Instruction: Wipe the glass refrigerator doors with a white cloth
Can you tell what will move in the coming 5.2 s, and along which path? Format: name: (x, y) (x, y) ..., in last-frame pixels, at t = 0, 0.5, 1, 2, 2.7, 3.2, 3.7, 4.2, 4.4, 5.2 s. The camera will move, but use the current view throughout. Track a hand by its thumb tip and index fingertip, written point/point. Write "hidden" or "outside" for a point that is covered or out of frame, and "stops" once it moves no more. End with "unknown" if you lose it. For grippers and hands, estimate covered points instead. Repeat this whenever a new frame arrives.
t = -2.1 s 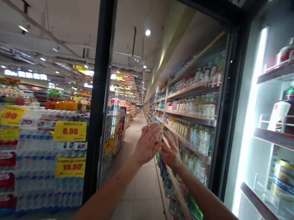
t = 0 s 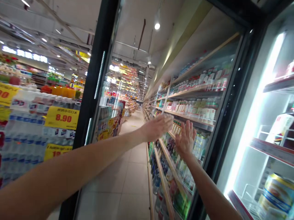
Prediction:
white cloth: (167, 121) (177, 136) (181, 118) (138, 99) (121, 119) (130, 115) (148, 120) (165, 141) (168, 125) (163, 140)
left hand: (165, 130)/(173, 126) (177, 140)/(182, 139) (182, 127)/(187, 124) (139, 113)/(145, 105) (119, 131)/(128, 125) (131, 130)/(139, 125) (146, 133)/(154, 127) (163, 147)/(170, 145) (166, 136)/(173, 134) (162, 147)/(168, 145)
right hand: (177, 134)/(182, 123) (191, 135)/(198, 128) (191, 135)/(197, 128) (188, 135)/(195, 127) stops

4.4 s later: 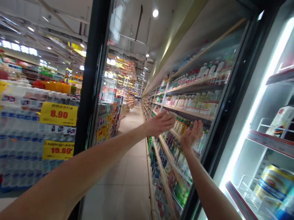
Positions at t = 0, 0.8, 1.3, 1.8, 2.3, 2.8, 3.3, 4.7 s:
white cloth: (170, 119) (164, 134) (164, 109) (139, 91) (130, 112) (128, 144) (138, 127) (172, 90)
left hand: (167, 130)/(174, 128) (163, 140)/(169, 139) (163, 122)/(170, 118) (144, 106)/(149, 98) (130, 123)/(137, 117) (121, 155)/(130, 153) (132, 138)/(141, 137) (175, 104)/(180, 99)

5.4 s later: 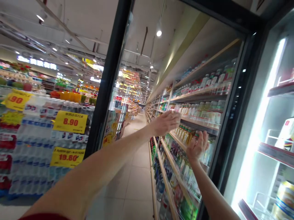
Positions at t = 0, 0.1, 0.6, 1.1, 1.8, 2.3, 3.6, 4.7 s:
white cloth: (174, 117) (162, 97) (143, 102) (135, 127) (153, 126) (169, 123) (170, 131) (147, 119)
left hand: (173, 126)/(179, 123) (165, 111)/(170, 105) (146, 115)/(151, 109) (133, 141)/(141, 136) (151, 139)/(159, 134) (169, 137)/(175, 132) (169, 144)/(175, 140) (148, 134)/(155, 128)
right hand: (194, 139)/(200, 131) (194, 139)/(200, 131) (193, 139)/(201, 131) (193, 139)/(200, 131) (187, 140)/(190, 130) (189, 140)/(191, 130) stops

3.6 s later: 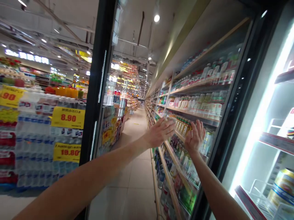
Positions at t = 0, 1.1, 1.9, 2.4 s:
white cloth: (170, 124) (144, 112) (119, 111) (143, 122)
left hand: (169, 137)/(175, 132) (146, 127)/(153, 121) (123, 127)/(130, 120) (141, 138)/(149, 133)

